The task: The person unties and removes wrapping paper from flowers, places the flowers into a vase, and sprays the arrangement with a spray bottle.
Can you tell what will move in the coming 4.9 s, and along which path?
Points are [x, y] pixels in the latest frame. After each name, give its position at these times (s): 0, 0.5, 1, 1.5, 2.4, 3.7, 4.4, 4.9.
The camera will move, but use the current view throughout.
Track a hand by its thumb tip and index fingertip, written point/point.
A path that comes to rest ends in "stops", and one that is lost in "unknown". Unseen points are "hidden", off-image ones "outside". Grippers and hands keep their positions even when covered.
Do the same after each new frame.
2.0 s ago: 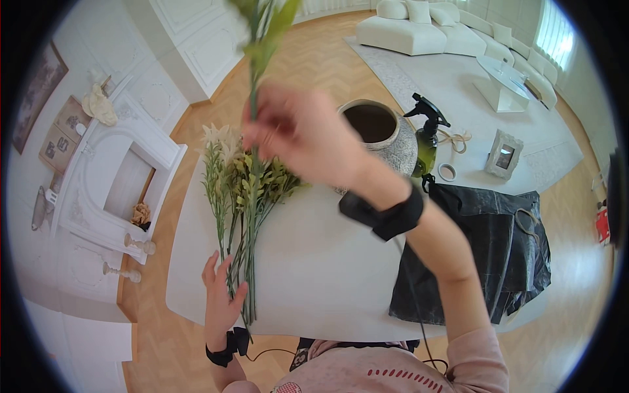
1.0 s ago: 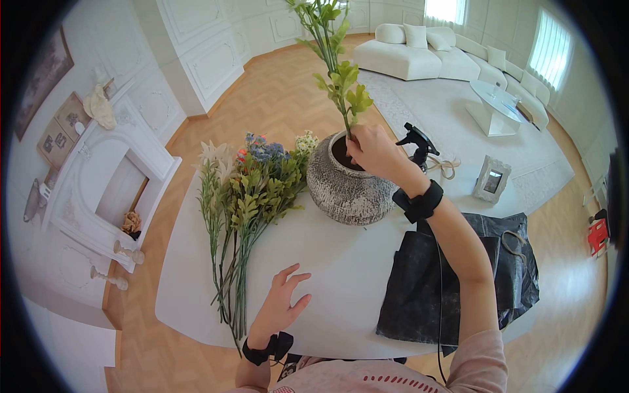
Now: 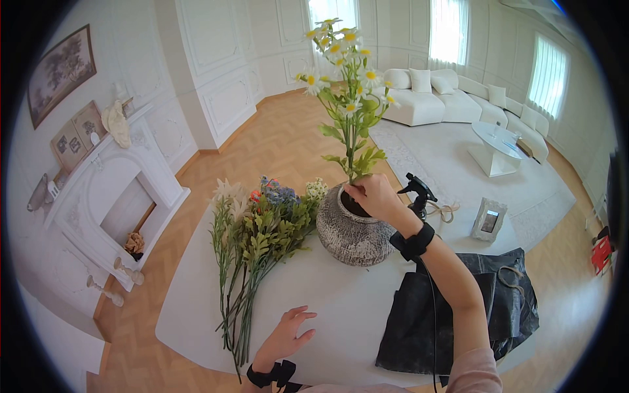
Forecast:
white daisy stem: [352, 140] [294, 196] [313, 148] [321, 133] [292, 166] [385, 129] [384, 125] [387, 131]
right hand: [349, 187]/[358, 190] [335, 207]/[347, 208] [337, 190]/[344, 194] [343, 180]/[347, 182] [343, 204]/[349, 201] [377, 179]/[379, 178] stops

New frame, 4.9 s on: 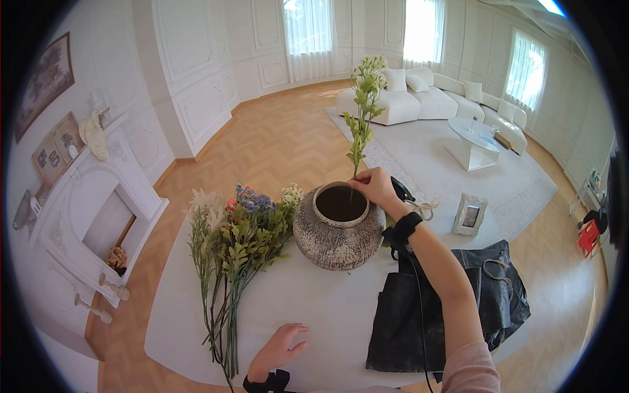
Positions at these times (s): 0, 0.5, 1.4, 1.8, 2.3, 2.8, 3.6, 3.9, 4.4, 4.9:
white daisy stem: hidden hidden hidden hidden hidden hidden [251, 248] [249, 243] [253, 238] [250, 231]
left hand: [306, 345]/[307, 330] [306, 344]/[306, 330] [305, 345]/[307, 330] [305, 345]/[306, 330] [288, 341]/[286, 325] [251, 287]/[246, 280] [247, 284]/[243, 279] [246, 278]/[243, 276] [242, 268]/[240, 273] [238, 267]/[239, 277]
right hand: [350, 184]/[355, 181] [350, 185]/[356, 182] [351, 192]/[351, 183] [352, 193]/[350, 180] [372, 207]/[373, 188] [353, 282]/[350, 270] [353, 301]/[348, 290] [353, 302]/[349, 292] [353, 305]/[348, 295] [350, 309]/[346, 299]

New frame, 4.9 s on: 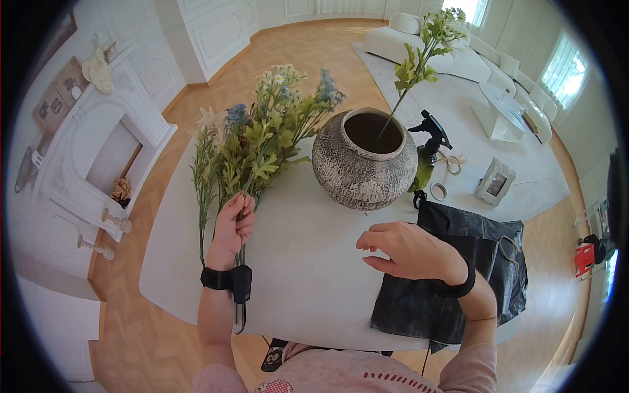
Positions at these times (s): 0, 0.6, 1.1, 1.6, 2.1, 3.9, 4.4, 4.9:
white daisy stem: [261, 152] [275, 155] [290, 133] [518, 35] [433, 75] [423, 73] stops
left hand: [243, 195]/[242, 207] [253, 206]/[256, 215] [263, 237]/[271, 212] [285, 257]/[290, 249] [291, 269]/[296, 259] [289, 273]/[293, 265] [266, 256]/[263, 249] [256, 234]/[253, 230]
right hand: [371, 261]/[368, 248] [295, 237]/[289, 228] [263, 217]/[265, 213] [484, 38]/[472, 50] [405, 111]/[414, 115] [390, 116]/[392, 117] [403, 141]/[415, 130] [369, 185]/[377, 170]

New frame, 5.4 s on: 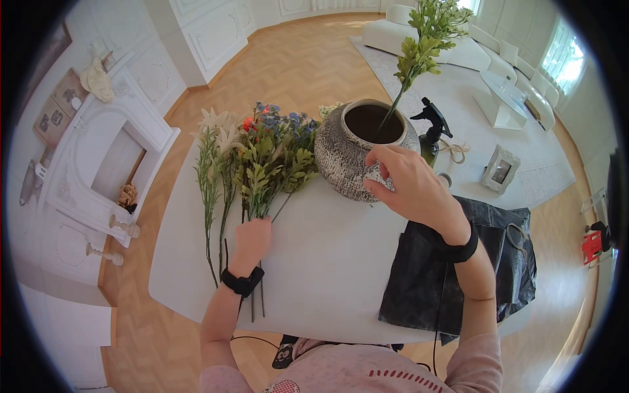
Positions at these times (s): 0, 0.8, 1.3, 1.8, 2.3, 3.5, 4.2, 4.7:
white daisy stem: [413, 62] [413, 62] [413, 62] [413, 62] [413, 62] [419, 58] [407, 49] [427, 26]
white daisy stem: [420, 59] [420, 59] [420, 59] [420, 59] [420, 59] [427, 59] [414, 48] [436, 28]
blue daisy stem: [258, 179] [302, 96] [416, 1] [406, 31] [409, 52] [403, 51] [385, 46] [391, 29]
left hand: [267, 227]/[262, 227] [279, 221]/[271, 227] [279, 229]/[279, 212] [280, 242]/[282, 229] [283, 243]/[283, 229] [287, 252]/[290, 243] [285, 257]/[289, 248] [293, 255]/[296, 248]
right hand: [373, 182]/[378, 165] [314, 198]/[314, 182] outside [378, 72]/[378, 84] [378, 96]/[385, 110] [396, 91]/[410, 91] [387, 93]/[379, 84] [376, 87]/[371, 85]

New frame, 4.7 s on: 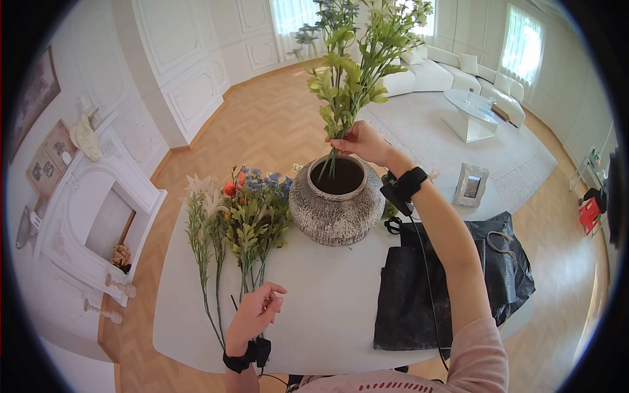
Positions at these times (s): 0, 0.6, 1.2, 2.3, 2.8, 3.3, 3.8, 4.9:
white daisy stem: [366, 79] [392, 109] [405, 146] [380, 198] [384, 202] stops
white daisy stem: [372, 79] [403, 112] [420, 161] [388, 194] stops
blue daisy stem: [338, 86] [333, 120] [317, 165] [317, 153] [320, 159] stops
thin leafy flower stem: hidden hidden hidden hidden hidden [263, 237] [266, 243] [279, 261]
left hand: [280, 300]/[283, 294] [300, 260]/[294, 228] [329, 198]/[326, 191] [325, 205]/[322, 197] [283, 341]/[277, 326] [258, 311]/[249, 303] [269, 302]/[264, 305] [274, 297]/[267, 296]
right hand: [332, 143]/[329, 141] [333, 170]/[332, 160] [351, 200]/[344, 189] [342, 208]/[335, 187] [398, 235]/[404, 221] [380, 330]/[369, 311] [385, 331]/[374, 312] [334, 324]/[323, 314]

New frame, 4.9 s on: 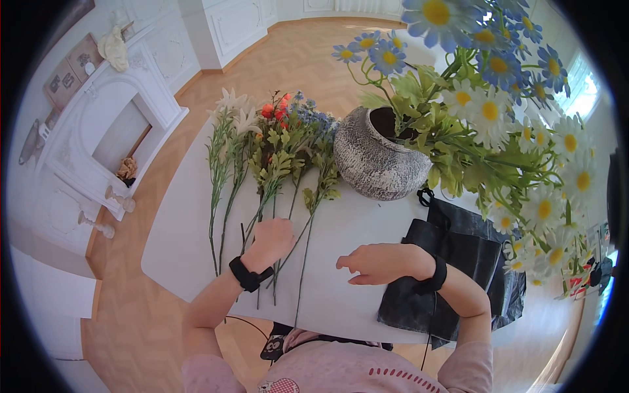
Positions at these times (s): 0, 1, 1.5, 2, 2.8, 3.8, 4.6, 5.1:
blue daisy stem: [432, 90] [432, 90] [432, 90] [432, 90] [432, 90] [430, 105] [496, 111] [467, 101]
white daisy stem: [299, 175] [296, 175] [301, 126] [339, 104] [162, 236] [328, 66] [376, 108] [314, 154]
left hand: [289, 236]/[282, 233] [305, 233]/[292, 235] [282, 219]/[281, 240] [315, 227]/[308, 236] [269, 240]/[283, 225] [368, 123]/[378, 103] [359, 166]/[360, 144] [309, 190]/[314, 166]
right hand: [352, 281]/[343, 268] [357, 290]/[347, 274] [352, 280]/[344, 266] [338, 240]/[332, 212] [326, 241]/[322, 222] [390, 258]/[385, 246] [383, 255]/[377, 241] [380, 260]/[374, 245]

